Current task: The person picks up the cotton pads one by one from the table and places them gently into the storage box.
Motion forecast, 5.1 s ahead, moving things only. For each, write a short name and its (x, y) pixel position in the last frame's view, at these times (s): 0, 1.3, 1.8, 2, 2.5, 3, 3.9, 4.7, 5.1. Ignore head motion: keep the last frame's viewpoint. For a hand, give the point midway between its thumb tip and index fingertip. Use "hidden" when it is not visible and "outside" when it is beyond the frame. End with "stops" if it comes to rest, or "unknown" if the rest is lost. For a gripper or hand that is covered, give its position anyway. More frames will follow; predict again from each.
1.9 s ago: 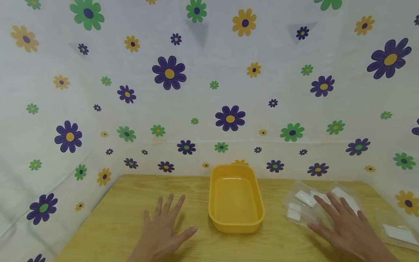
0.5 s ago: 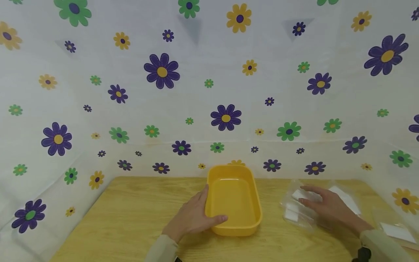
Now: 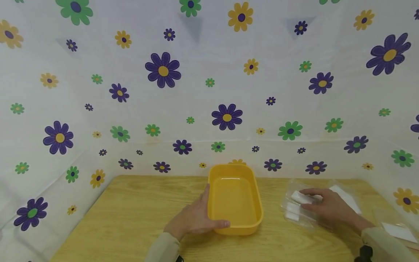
cotton pad in clear plastic bag: (301, 197) (296, 194) (281, 188) (274, 189) (257, 191) (245, 192) (237, 191) (239, 203) (239, 203)
right hand: (297, 197) (294, 192) (283, 190) (276, 191) (261, 193) (249, 194) (241, 193) (242, 188) (252, 185)

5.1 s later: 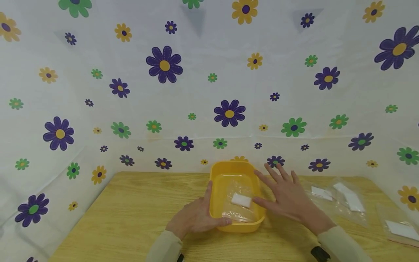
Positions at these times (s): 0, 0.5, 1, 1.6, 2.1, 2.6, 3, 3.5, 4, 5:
cotton pad in clear plastic bag: (295, 208) (295, 208) (295, 208) (295, 208) (295, 208) (295, 208) (295, 208) (296, 208) (296, 208) (292, 197)
right hand: (254, 183) (269, 187) (285, 190) (296, 194) (298, 199) (296, 205) (296, 203) (297, 204) (300, 206) (294, 193)

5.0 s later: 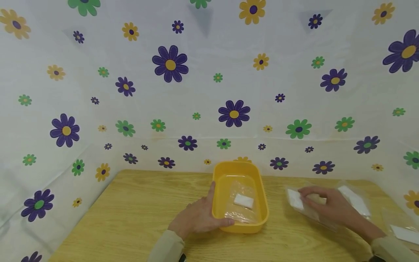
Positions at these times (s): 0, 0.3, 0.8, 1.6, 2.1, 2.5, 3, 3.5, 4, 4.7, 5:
cotton pad in clear plastic bag: (296, 199) (292, 194) (283, 190) (261, 190) (248, 193) (240, 196) (237, 197) (235, 208) stops
right hand: (298, 195) (295, 192) (288, 188) (266, 188) (255, 190) (247, 192) (242, 193) (243, 191) (255, 187) (275, 186) (283, 188)

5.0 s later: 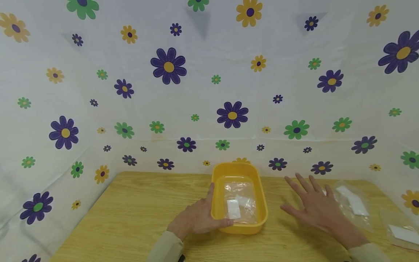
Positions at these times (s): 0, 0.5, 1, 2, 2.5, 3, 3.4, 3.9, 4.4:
cotton pad in clear plastic bag: hidden hidden hidden (318, 194) (318, 194) (310, 194) (307, 191) (297, 184) (282, 179)
right hand: (281, 189) (294, 193) (307, 196) (310, 198) (311, 200) (306, 198) (305, 192) (297, 183) (283, 179)

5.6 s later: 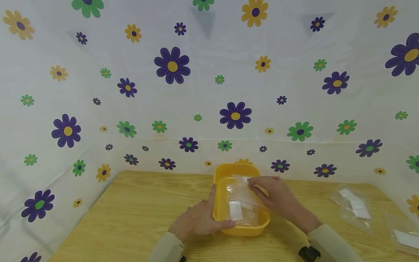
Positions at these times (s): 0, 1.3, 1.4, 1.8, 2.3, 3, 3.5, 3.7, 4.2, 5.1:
cotton pad in clear plastic bag: (244, 183) (246, 192) stops
right hand: (249, 185) (248, 188) (250, 187) (257, 188) (273, 187) (297, 190) (314, 191) (322, 192) (337, 196) (349, 203)

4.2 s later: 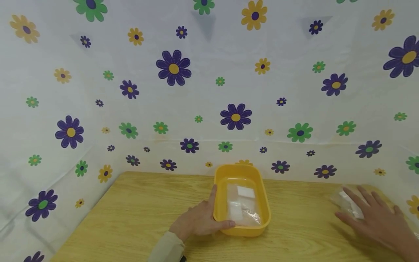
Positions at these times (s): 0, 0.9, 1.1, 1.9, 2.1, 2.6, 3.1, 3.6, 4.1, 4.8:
cotton pad in clear plastic bag: (357, 210) (357, 210) (358, 210) (350, 210) (350, 210) (348, 208) (340, 201) (324, 197) (307, 193) (284, 188)
right hand: (337, 197) (350, 204) (348, 205) (342, 207) (343, 209) (342, 206) (335, 202) (320, 198) (305, 193) (283, 189)

